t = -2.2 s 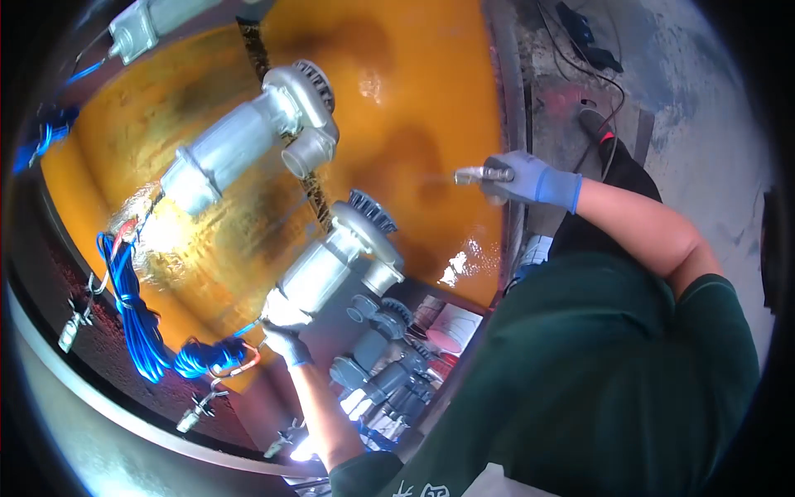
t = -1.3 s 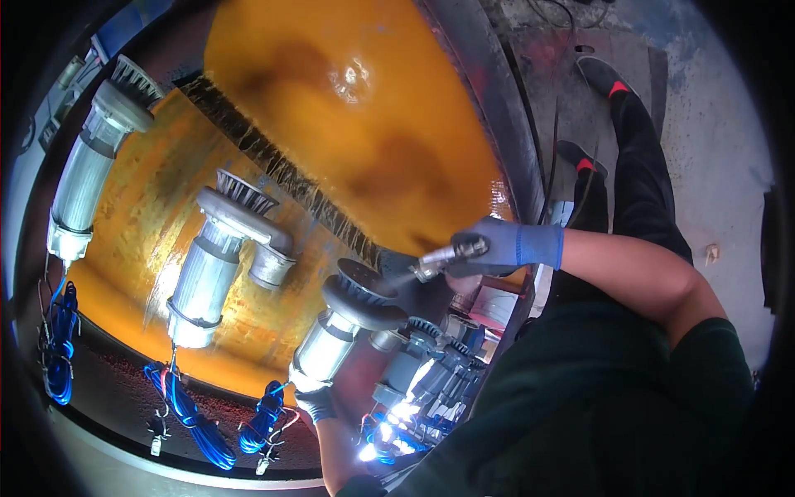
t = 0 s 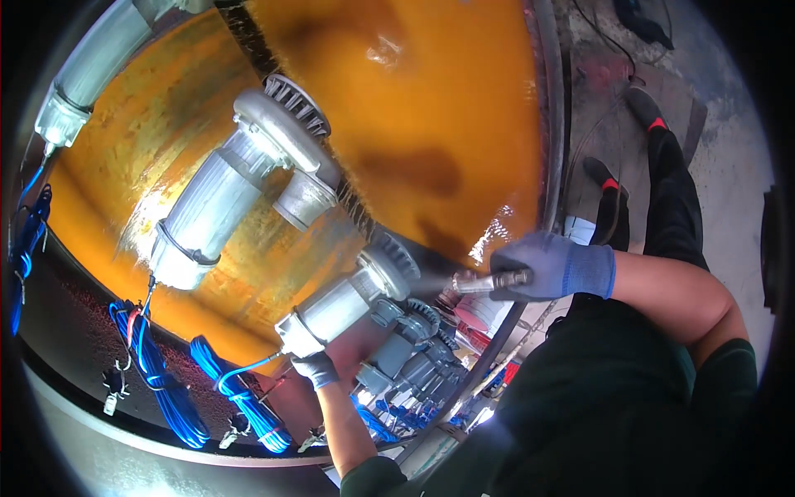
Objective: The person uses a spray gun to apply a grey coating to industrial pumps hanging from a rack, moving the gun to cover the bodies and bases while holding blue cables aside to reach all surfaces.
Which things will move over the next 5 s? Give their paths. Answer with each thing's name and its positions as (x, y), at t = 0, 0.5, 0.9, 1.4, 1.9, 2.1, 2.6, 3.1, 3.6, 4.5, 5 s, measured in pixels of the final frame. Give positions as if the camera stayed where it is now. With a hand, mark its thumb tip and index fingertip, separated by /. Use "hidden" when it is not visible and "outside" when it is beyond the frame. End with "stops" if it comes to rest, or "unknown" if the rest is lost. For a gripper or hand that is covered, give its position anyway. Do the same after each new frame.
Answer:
metal spray gun: (487, 282) (489, 243) (475, 221) (466, 228) (481, 248) (486, 247) (491, 295) (473, 278) (517, 217) (522, 84) (515, 65)
coiled blue cable: (242, 395) (256, 431) (280, 434) (291, 431) (280, 410) (271, 402) (248, 392) (241, 397) (270, 388) stops
left hand: (307, 331)/(291, 316) (319, 342)/(298, 330) (318, 375)/(313, 364) (312, 360)/(313, 345) (317, 353)/(316, 338) (300, 358)/(310, 338) (305, 348)/(304, 330) (299, 351)/(299, 333) (358, 354)/(358, 349) (454, 455)/(460, 461) (454, 450)/(451, 453)
right hand: (497, 296)/(504, 275) (496, 265)/(500, 248) (479, 242)/(482, 227) (471, 242)/(475, 230) (488, 255)/(494, 238) (499, 266)/(500, 246) (505, 296)/(499, 269) (493, 291)/(485, 264) (538, 239)/(518, 206) (529, 110)/(497, 104) (508, 87)/(502, 91)

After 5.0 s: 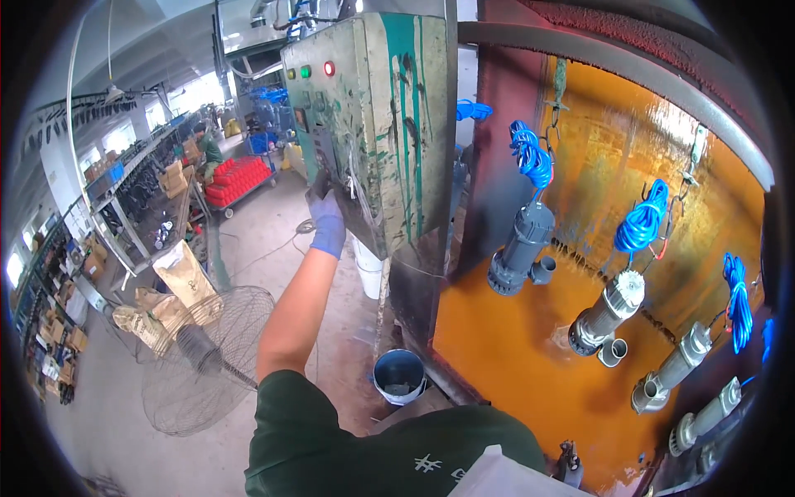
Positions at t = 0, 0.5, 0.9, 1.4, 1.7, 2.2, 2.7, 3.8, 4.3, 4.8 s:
metal spray gun: (569, 462) (551, 454) (587, 446) (612, 420) (601, 416) (598, 401) (598, 403) (610, 434) (612, 424) (637, 391)
metal submersible pump: (607, 313) (607, 313) (607, 313) (603, 312) (602, 307) (598, 304) (603, 303) (606, 308) (596, 301) (597, 309)
coiled blue cable: (642, 220) (642, 220) (642, 220) (666, 217) (661, 222) (637, 204) (619, 213) (621, 193) (628, 188) (650, 203)
left hand: (336, 186)/(325, 171) (333, 225)/(323, 207) (497, 298)/(502, 282) (628, 268)/(620, 253) (624, 268)/(615, 264) (621, 263)/(627, 263) (606, 253)/(608, 252) (613, 267)/(613, 241) (602, 264)/(600, 251) (606, 263)/(608, 258)
right hand: (565, 453)/(563, 447) (543, 457)/(552, 452) (578, 452)/(583, 450) (605, 428)/(606, 429) (602, 423)/(603, 421) (594, 406)/(595, 413) (594, 407)/(599, 410) (602, 434)/(600, 437) (612, 429)/(612, 434) (628, 400)/(627, 408)

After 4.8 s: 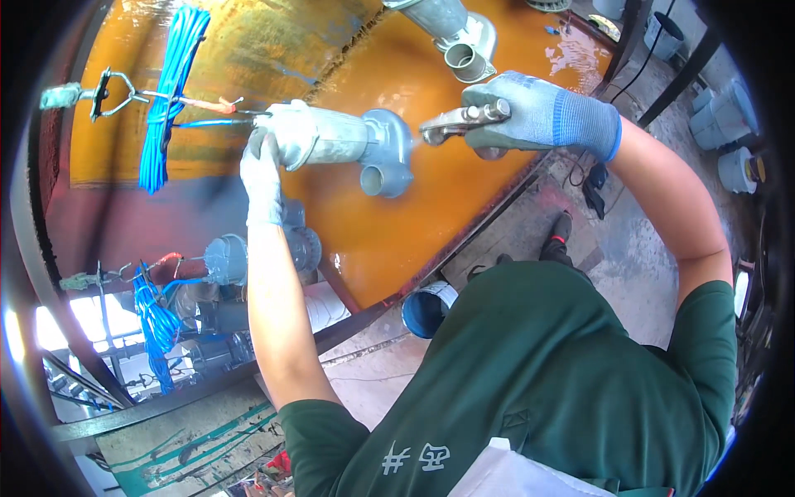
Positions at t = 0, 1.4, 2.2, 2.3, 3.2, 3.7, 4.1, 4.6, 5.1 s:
metal spray gun: (463, 121) (473, 162) (443, 161) (442, 176) (461, 130) (464, 149) (464, 128) (446, 128) (368, 40)
metal submersible pump: (333, 139) (332, 145) (338, 139) (338, 137) (332, 147) (328, 142) (318, 142) (325, 124) (311, 126)
coiled blue cable: (171, 97) (182, 63) (186, 62) (191, 59) (171, 97) (186, 87) (171, 145) (190, 134) (198, 141)
left hand: (265, 141)/(262, 132) (280, 117)/(270, 119) (289, 113)/(279, 105) (290, 113)/(282, 102) (269, 121)/(275, 108) (260, 127)/(263, 107) (247, 131)/(240, 121) (190, 184)/(176, 178) (161, 157)/(172, 135)
right hand: (476, 147)/(491, 141) (479, 178)/(488, 167) (455, 181)/(463, 161) (451, 191)/(456, 171) (466, 155)/(478, 147) (467, 163)/(477, 151) (470, 148)/(476, 135) (453, 137)/(460, 122) (385, 54)/(401, 45)

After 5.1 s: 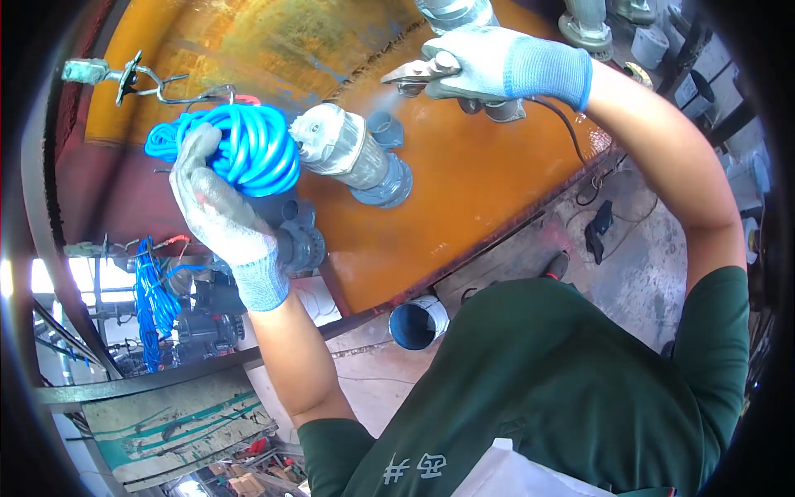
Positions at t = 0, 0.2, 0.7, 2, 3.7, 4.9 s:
metal spray gun: (420, 75) (401, 68) (480, 90) (529, 242) (522, 168) (546, 184)
metal submersible pump: (349, 153) (341, 150) (344, 146) (360, 147) (366, 148) (393, 153)
coiled blue cable: (236, 148) (213, 166) (182, 137) (195, 87) (222, 42) (220, 49)
left hand: (198, 162)/(210, 135) (180, 201)/(200, 166) (174, 182)/(159, 178) (198, 142)/(173, 137) (234, 26)/(212, 23) (231, 28)/(207, 25)
right hand: (434, 96)/(450, 86) (416, 83)/(430, 77) (493, 109)/(499, 110) (525, 260)/(531, 253) (526, 193)/(527, 183) (545, 202)/(545, 199)

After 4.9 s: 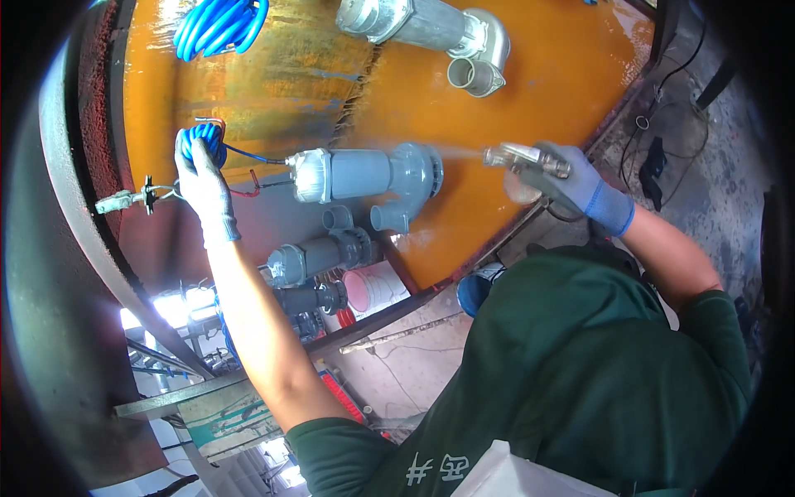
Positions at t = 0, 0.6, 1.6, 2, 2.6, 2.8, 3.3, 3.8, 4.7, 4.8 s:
metal spray gun: (524, 159) (502, 177) (510, 158) (505, 141) (507, 141) (504, 190) (518, 159) stops
metal submersible pump: (363, 174) (352, 171) (361, 165) (369, 162) (371, 154) (373, 158) (376, 154) (367, 157) (419, 140) (423, 137)
coiled blue cable: (202, 145) (205, 158) (208, 149) (210, 148) (214, 149) (213, 160) (212, 157) (212, 170) (236, 159) (240, 156)
left hand: (197, 136)/(184, 132) (183, 195)/(183, 177) (187, 227)/(190, 209) (188, 232)/(189, 215) (190, 248)/(190, 233) (187, 250)/(192, 235) (187, 237)/(193, 229) (189, 236)/(190, 231) (186, 192)/(174, 171) (189, 192)/(179, 172)
right hand: (524, 180)/(528, 174) (505, 186)/(509, 176) (512, 180)/(512, 172) (499, 169)/(500, 164) (501, 162)/(501, 158) (507, 201)/(506, 189) (514, 182)/(517, 177) (526, 182)/(521, 165) (519, 187)/(518, 178) (517, 184)/(518, 177)

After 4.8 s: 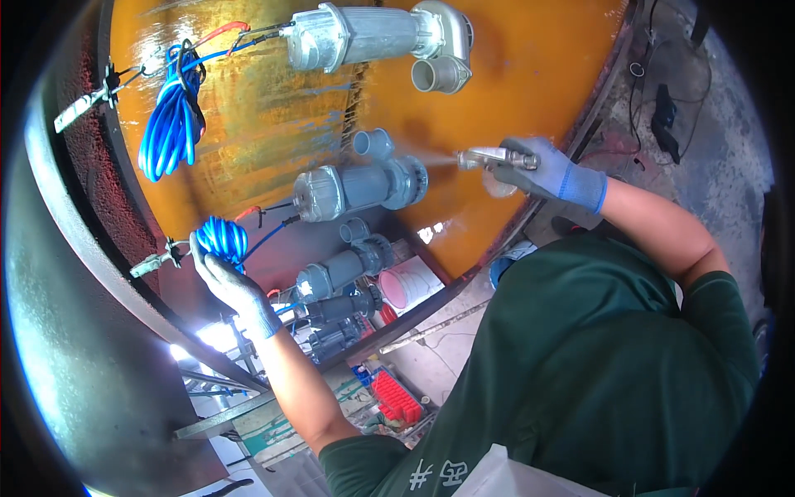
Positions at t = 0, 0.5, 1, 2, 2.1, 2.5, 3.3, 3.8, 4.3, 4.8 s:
metal spray gun: (497, 159) (496, 177) (510, 171) (521, 183) (516, 187) (504, 186) (397, 191) (308, 159) (259, 135) (281, 123)
metal submersible pump: (359, 188) (353, 184) (355, 182) (348, 180) (346, 183) (342, 184) (326, 213) (309, 233) stops
coiled blue cable: (222, 241) (232, 248) (243, 261) (231, 259) (229, 263) (227, 262) (203, 283) (184, 308) stops
left hand: (203, 255)/(192, 237) (216, 263)/(204, 247) (236, 288)/(225, 279) (248, 313)/(251, 309) (249, 311)/(251, 307) (249, 311)/(251, 307) (256, 286)/(242, 291) (437, 278)/(431, 275) (548, 320)/(547, 323) (510, 291)/(510, 290)
right hand: (497, 183)/(500, 173) (500, 194)/(500, 181) (516, 191)/(517, 180) (530, 199)/(524, 184) (527, 202)/(520, 186) (512, 206)/(511, 190) (418, 206)/(406, 187) (328, 191)/(326, 164) (284, 158)/(282, 144) (290, 137)/(291, 127)

